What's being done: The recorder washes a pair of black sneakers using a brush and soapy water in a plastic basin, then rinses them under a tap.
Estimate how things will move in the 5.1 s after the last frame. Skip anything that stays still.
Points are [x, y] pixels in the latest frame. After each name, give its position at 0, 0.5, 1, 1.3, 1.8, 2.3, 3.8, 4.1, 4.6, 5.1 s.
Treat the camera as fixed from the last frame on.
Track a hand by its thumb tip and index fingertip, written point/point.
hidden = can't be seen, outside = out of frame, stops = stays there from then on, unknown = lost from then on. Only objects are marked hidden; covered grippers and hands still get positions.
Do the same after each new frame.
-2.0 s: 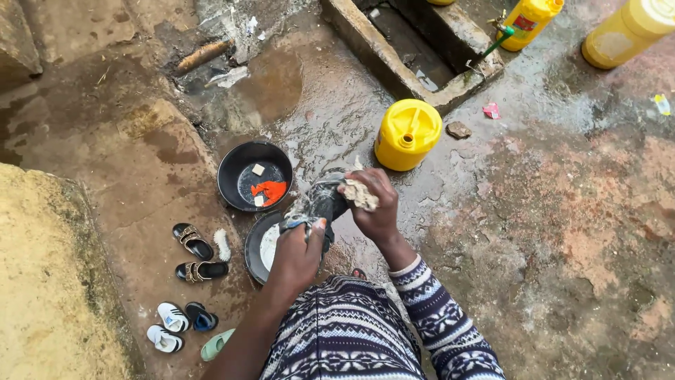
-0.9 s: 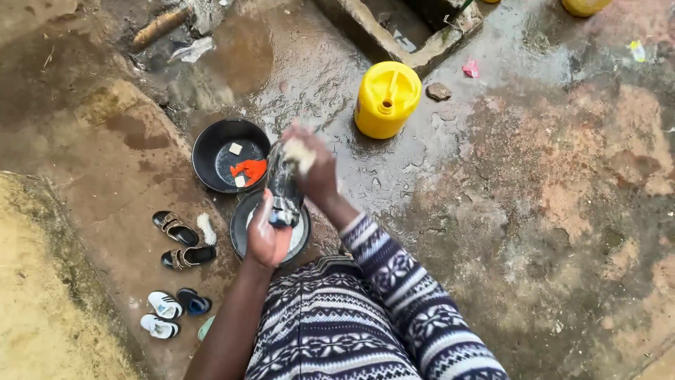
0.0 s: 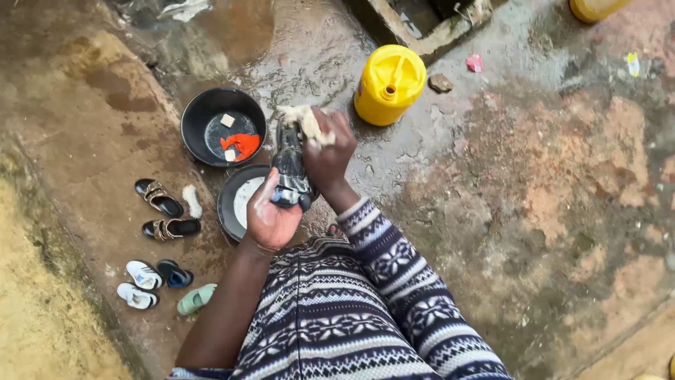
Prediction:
black sneaker: [292, 164] [280, 156] [279, 167] [303, 158] [288, 157] [278, 161] [273, 188] [285, 193] [276, 171] [263, 199]
beige fibrous scrubbing rag: [307, 122] [302, 181] [321, 210] [285, 205] [291, 192] [292, 195] [293, 188] [267, 125] [308, 150] [305, 164]
left hand: [269, 170]/[284, 164] [255, 165]/[267, 164] [236, 175]/[272, 162] [267, 185]/[301, 180] [275, 189]/[293, 176] [263, 183]/[278, 172] [273, 194]/[277, 182] [296, 198]/[292, 181] [285, 194]/[284, 188] [207, 190]/[261, 171]
right hand: [311, 141]/[310, 119] [299, 173]/[305, 157] [307, 213]/[309, 200] [282, 200]/[287, 188] [278, 195]/[286, 178] [305, 196]/[306, 179] [289, 191]/[289, 164] [275, 135]/[269, 112] [298, 160]/[306, 134] [301, 164]/[300, 153]

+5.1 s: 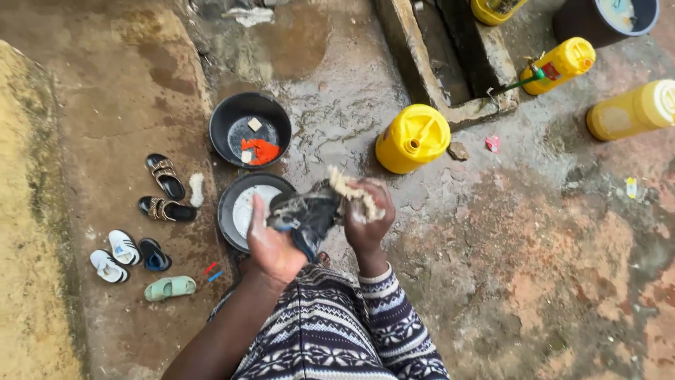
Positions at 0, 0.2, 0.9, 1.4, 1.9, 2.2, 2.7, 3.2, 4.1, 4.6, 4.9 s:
black sneaker: [308, 214] [313, 217] [307, 212] [269, 206] [286, 207] [275, 211] [291, 214] [308, 228] [295, 217] [274, 220] [259, 215]
beige fibrous scrubbing rag: [355, 193] [376, 197] [373, 176] [280, 203] [298, 166] [295, 195] [308, 149] [295, 190] [339, 192] [312, 194] [287, 182]
left hand: [260, 192]/[313, 188] [303, 223]/[318, 216] [309, 236]/[316, 222] [247, 198]/[280, 187] [290, 213]/[291, 216] [273, 206]/[285, 202] [290, 207]/[291, 209] [303, 237]/[292, 230] [284, 218]/[293, 213] [254, 198]/[283, 185] [261, 210]/[284, 195]
right hand: [351, 192]/[355, 182] [349, 194]/[360, 187] [368, 165]/[368, 161] [280, 229]/[275, 216] [293, 196]/[295, 174] [289, 214]/[290, 196] [298, 152]/[295, 138] [297, 188]/[294, 184] [333, 185]/[317, 181] [315, 193]/[306, 179] [288, 192]/[284, 170]

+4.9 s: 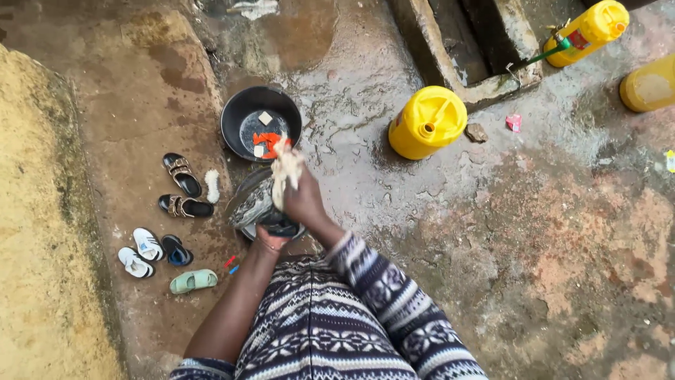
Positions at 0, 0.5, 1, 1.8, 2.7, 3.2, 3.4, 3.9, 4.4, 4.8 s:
black sneaker: [260, 204] [270, 209] [267, 228] [274, 216] [281, 197] [231, 218] [232, 237] [306, 230] [329, 212] [328, 213]
beige fibrous scrubbing rag: [285, 169] [313, 166] [268, 212] [289, 211] [334, 186] [348, 190] [348, 184] [328, 191] [311, 155] [316, 172]
left hand: [262, 198]/[284, 183] [264, 192]/[281, 185] [269, 194]/[284, 184] [265, 193]/[283, 193] [262, 181]/[267, 189] [212, 214]/[209, 216] [209, 237]/[210, 236] [298, 232]/[299, 232] [323, 214]/[325, 215] [324, 215]/[325, 216]
right hand: [286, 179]/[281, 157] [318, 168]/[311, 163] [277, 214]/[276, 191] [287, 219]/[282, 200] [359, 162]/[321, 164] [368, 179]/[349, 170] [365, 175]/[350, 172] [328, 187]/[332, 185] [322, 169]/[326, 156] [329, 196]/[329, 193]

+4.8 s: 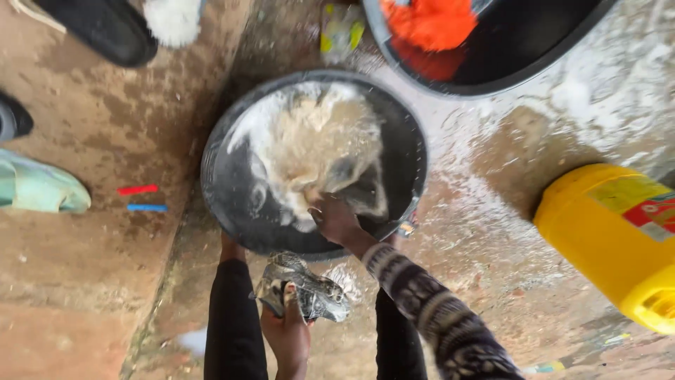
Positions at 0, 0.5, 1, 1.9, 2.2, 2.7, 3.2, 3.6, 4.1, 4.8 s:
black sneaker: [304, 289] [303, 286] [284, 282] [313, 283] [315, 281] [315, 282] [312, 280] [301, 296] [277, 264] [297, 242]
scrub brush with white bristles: [174, 19] [174, 19] [330, 39] [379, 174] [398, 145] [363, 171] [329, 293] [296, 265] [283, 277] [280, 282]
left hand: [292, 292]/[294, 287] [293, 291]/[292, 285] [274, 281]/[271, 274] [301, 277]/[298, 269] [304, 276]/[300, 268] [298, 272]/[295, 265] [292, 266]/[304, 261] [299, 259]/[313, 262] [281, 248]/[291, 242] [290, 229]/[309, 225]
right hand: [317, 207]/[318, 194] [281, 50]/[298, 28] [295, 64]/[308, 47] [366, 200]/[386, 184] [380, 173]/[398, 160] [367, 198]/[388, 176] [359, 298]/[369, 268] [330, 295]/[329, 272] [336, 290]/[339, 271] [336, 297]/[349, 270]

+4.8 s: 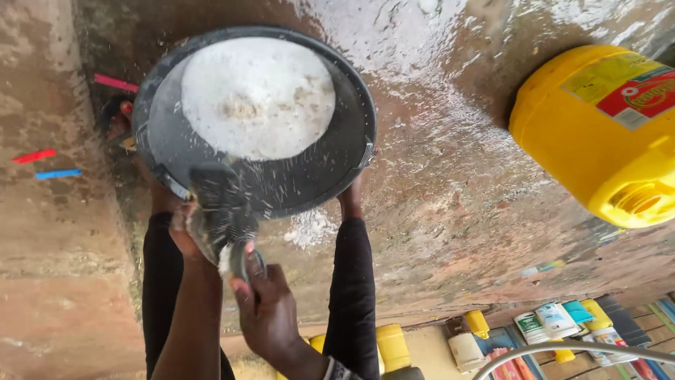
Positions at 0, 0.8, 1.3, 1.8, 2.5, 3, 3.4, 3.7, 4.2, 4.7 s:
black sneaker: [219, 213] [231, 217] [203, 213] [177, 226] [176, 222] [225, 204] [236, 195] [226, 191] [244, 208] [227, 200]
scrub brush with white bristles: [243, 262] [245, 230] [243, 236] [319, 121] [222, 218] [287, 170] [295, 156] [320, 76] [340, 215] [232, 182]
left hand: [207, 200]/[230, 191] [215, 199]/[228, 194] [195, 203]/[193, 195] [141, 222]/[150, 214] [157, 220]/[155, 214] [190, 200]/[199, 190] [228, 207]/[226, 191] [220, 214]/[210, 197] [213, 220]/[220, 210] [216, 218]/[229, 209]
right hand: [251, 267]/[262, 232] [245, 247]/[253, 217] [232, 241]/[241, 210] [303, 121]/[323, 115] [222, 249]/[247, 200] [263, 212]/[278, 149] [284, 197]/[279, 141] [310, 95]/[344, 72] [317, 181]/[335, 161] [237, 212]/[243, 176]

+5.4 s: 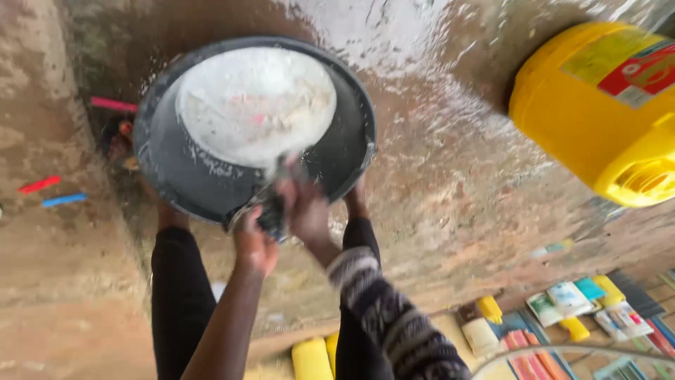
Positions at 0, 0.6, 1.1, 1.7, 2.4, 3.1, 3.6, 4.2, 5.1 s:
black sneaker: [264, 209] [262, 197] [226, 195] [234, 183] [252, 206] [275, 215] [270, 217] [256, 213] [272, 219]
scrub brush with white bristles: [289, 174] [301, 207] [303, 196] [329, 63] [334, 137] [282, 184] [274, 236] [266, 241] [280, 127]
left hand: [250, 215]/[259, 207] [245, 207]/[261, 192] [219, 213]/[224, 194] [255, 215]/[254, 211] [234, 209]/[221, 187] [257, 206]/[269, 205] [252, 201]/[266, 207] [243, 189]/[253, 203] [249, 187]/[255, 187]
right hand: [272, 210]/[274, 202] [302, 208]/[307, 178] [300, 209]/[311, 173] [321, 82]/[345, 61] [337, 152]/[355, 125] [285, 224]/[282, 199] [275, 228]/[283, 197] [273, 235]/[279, 207] [279, 139]/[287, 114]

